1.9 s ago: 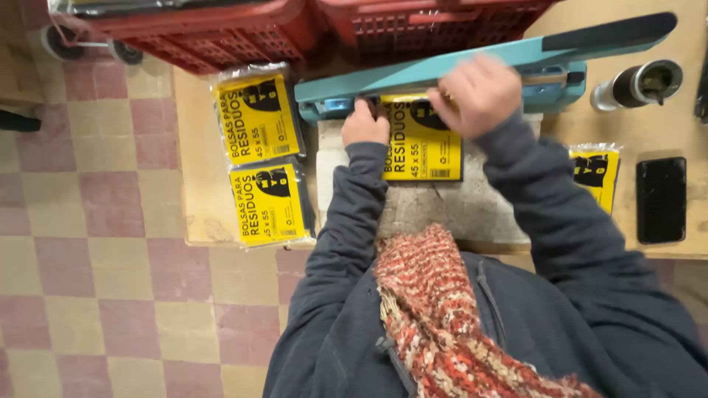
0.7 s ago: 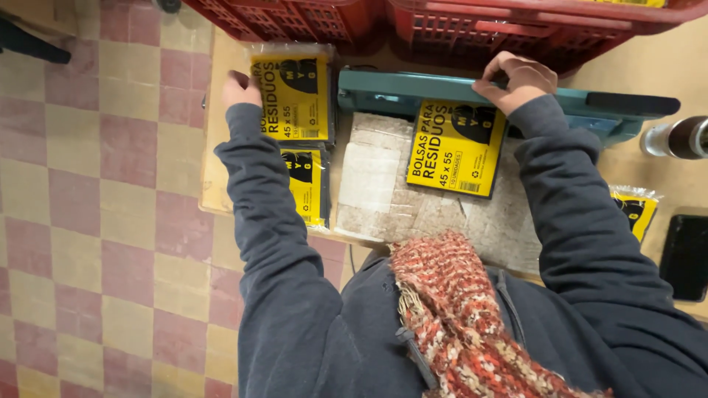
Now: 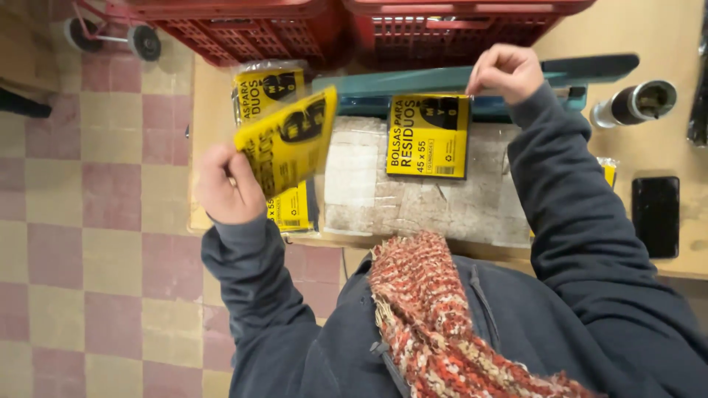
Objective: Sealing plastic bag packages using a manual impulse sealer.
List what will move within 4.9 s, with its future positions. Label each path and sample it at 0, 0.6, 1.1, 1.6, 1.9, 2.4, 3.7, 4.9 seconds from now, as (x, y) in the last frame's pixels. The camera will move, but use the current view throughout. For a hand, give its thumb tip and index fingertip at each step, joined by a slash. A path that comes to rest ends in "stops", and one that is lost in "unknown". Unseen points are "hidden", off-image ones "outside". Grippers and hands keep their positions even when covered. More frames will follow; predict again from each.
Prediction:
teal impulse sealer lever arm: (476, 78) (491, 54) (491, 54) (491, 54) (491, 54) (450, 80) (461, 81) (513, 70)
yellow trash bag package: (428, 136) (534, 130) (572, 181) (583, 179) (583, 179) (583, 179) (583, 179) hidden
yellow trash bag package: (288, 142) (376, 173) (415, 157) (426, 133) (430, 134) (433, 136) (433, 136) (589, 195)
yellow trash bag package: (269, 94) (269, 94) (269, 94) (269, 94) (269, 94) (269, 94) (259, 83) (434, 176)
left hand: (235, 152)/(233, 148) (330, 167)/(328, 164) (373, 138)/(373, 137) (386, 108)/(377, 111) (393, 108)/(385, 110) (395, 111)/(386, 108) (233, 89)/(229, 83) (386, 173)/(386, 170)
right hand: (480, 72)/(485, 77) (575, 123)/(590, 114) (573, 153)/(592, 139) (464, 99)/(483, 93) (447, 83)/(462, 86) (433, 74)/(444, 61) (443, 72)/(451, 63) (582, 174)/(621, 153)

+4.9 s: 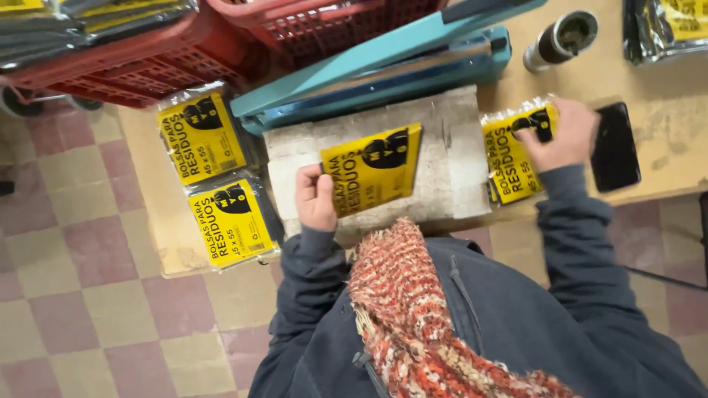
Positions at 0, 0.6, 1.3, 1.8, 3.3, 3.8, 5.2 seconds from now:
teal impulse sealer lever arm: (393, 50) (393, 50) (388, 70) (378, 74) (403, 57) stops
yellow trash bag package: (371, 169) (377, 137) (377, 130) (374, 136) (384, 129) (523, 134) (554, 154)
yellow trash bag package: (201, 137) (201, 137) (201, 137) (215, 137) (261, 202) (334, 207) (422, 116)
left hand: (326, 177)/(325, 174) (332, 121)/(328, 121) (331, 115)/(326, 118) (186, 137)/(167, 147) (227, 214)/(225, 215) (288, 210)/(287, 209) (260, 174)/(242, 177)
right hand: (522, 131)/(551, 101) (410, 97)/(415, 103) (360, 71)/(369, 59) (359, 71)/(371, 60) (406, 116)/(429, 103) (560, 111)/(571, 103) (460, 78)/(467, 66)

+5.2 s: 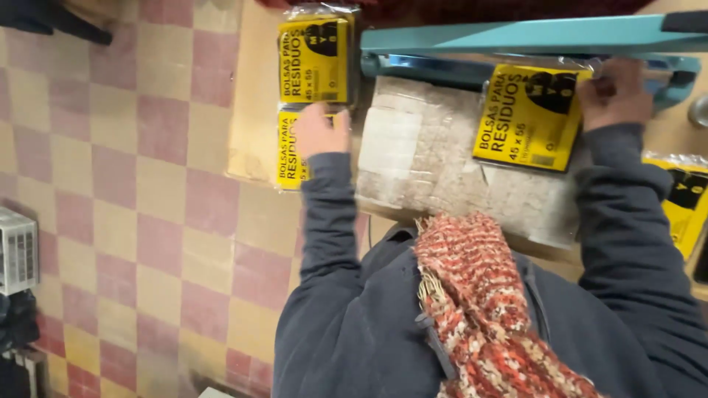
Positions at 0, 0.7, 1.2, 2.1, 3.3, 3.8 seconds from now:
yellow trash bag package: (531, 116) (542, 118) (542, 118) (534, 116) (551, 124) (554, 122)
yellow trash bag package: (301, 149) (313, 142) (393, 171) (440, 117) (452, 111) (457, 101)
left hand: (344, 113)/(325, 110) (281, 125)/(276, 124) (356, 154)/(354, 146) (400, 77)/(394, 74) (469, 126)/(450, 68) (498, 145)/(495, 89)
right hand: (588, 91)/(601, 81) (426, 136)/(428, 108) (461, 166)/(461, 160) (488, 154)/(509, 110) (471, 111)/(475, 71) (499, 167)/(519, 116)

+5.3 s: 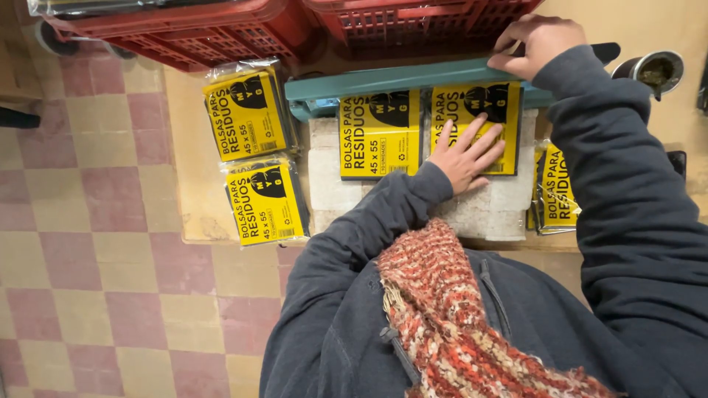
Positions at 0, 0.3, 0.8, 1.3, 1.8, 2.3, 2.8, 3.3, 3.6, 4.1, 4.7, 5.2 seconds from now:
yellow trash bag package: (476, 128) (476, 128) (476, 128) (476, 128) (476, 128) (476, 128) (474, 120) (497, 119) (497, 174) (585, 193) (595, 191) (595, 191)
yellow trash bag package: (379, 134) (379, 134) (379, 134) (379, 134) (379, 134) (379, 134) (385, 135) (369, 168) (425, 189) (585, 141) hidden hidden
left hand: (488, 183)/(502, 140) (489, 183)/(503, 141) (378, 157)/(360, 146) (361, 133)/(332, 127) (366, 130)/(334, 122) (370, 118)/(340, 111) (363, 117)/(348, 114) (346, 159)/(340, 147) (393, 175)/(391, 156) (375, 181)/(379, 169) (252, 185)/(238, 188) (235, 187)/(231, 183)
right hand: (494, 63)/(502, 52) (491, 61)/(505, 52) (491, 70)/(508, 64) (489, 69)/(505, 61) (489, 59)/(505, 53) (501, 39)/(507, 31) (486, 115)/(518, 110) (525, 109)/(541, 84) (520, 156)/(531, 130) (616, 180)/(632, 167) (551, 161)/(567, 145) (294, 177)/(295, 155)

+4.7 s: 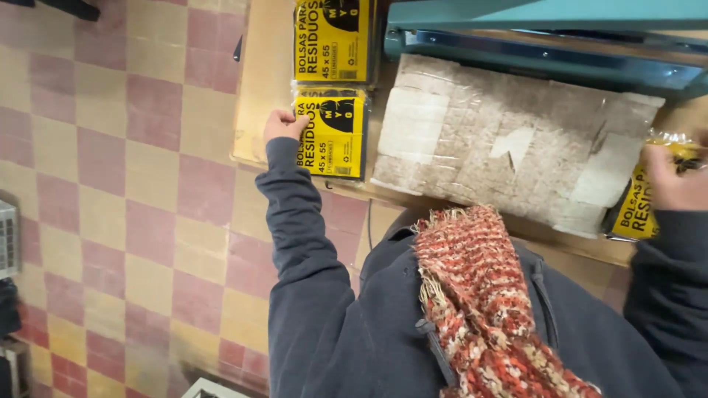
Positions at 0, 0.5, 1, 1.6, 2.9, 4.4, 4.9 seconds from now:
teal impulse sealer lever arm: (586, 13) (586, 13) (586, 13) (586, 13) (586, 13) (586, 13) (611, 21)
yellow trash bag package: (329, 135) (312, 134) (244, 114) (221, 167) (472, 98) (505, 84) (505, 84)
yellow trash bag package: hidden (354, 140) (333, 129) (332, 130) (565, 113) (591, 107) (592, 102)
left hand: (306, 114)/(291, 115) (288, 114)/(283, 109) (217, 125)/(219, 126) (201, 173)/(201, 175) (421, 51)/(405, 51) (549, 156)/(570, 144) (554, 157)/(575, 128)
right hand: (649, 152)/(673, 138) (357, 113)/(364, 90) (362, 101)/(374, 76) (353, 97)/(362, 72) (640, 67)/(666, 57) (633, 106)/(664, 94) (649, 3)/outside

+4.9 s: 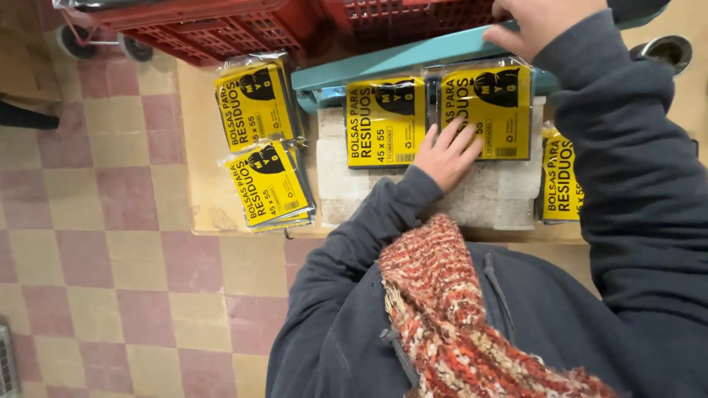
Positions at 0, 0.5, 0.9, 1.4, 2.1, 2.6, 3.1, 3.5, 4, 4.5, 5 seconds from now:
teal impulse sealer lever arm: (476, 45) (463, 52) (461, 57) (458, 60) (451, 64) (451, 77) (452, 76) (454, 76) (455, 61) (480, 39) (480, 39)
yellow trash bag package: (386, 122) (386, 122) (386, 122) (386, 122) (386, 122) (386, 122) (386, 122) (386, 122) (386, 122) (394, 118) (393, 145)
left hand: (472, 164)/(479, 136) (509, 125)/(496, 75) (501, 120)/(477, 74) (483, 121)/(453, 80) (449, 165)/(429, 117) (455, 182)/(452, 151) (443, 170)/(436, 154) (356, 142)/(336, 132) (378, 125)/(343, 115) (376, 117)/(358, 115) (371, 144)/(365, 130)
right hand: (489, 31)/(504, 14) (486, 39)/(499, 24) (487, 47)/(497, 34) (485, 51)/(496, 38) (485, 53)/(495, 43) (486, 64)/(499, 54) (487, 63)/(503, 55) (487, 62)/(505, 56) (490, 48)/(505, 40) (531, 58)/(535, 70) (521, 96)/(541, 88)

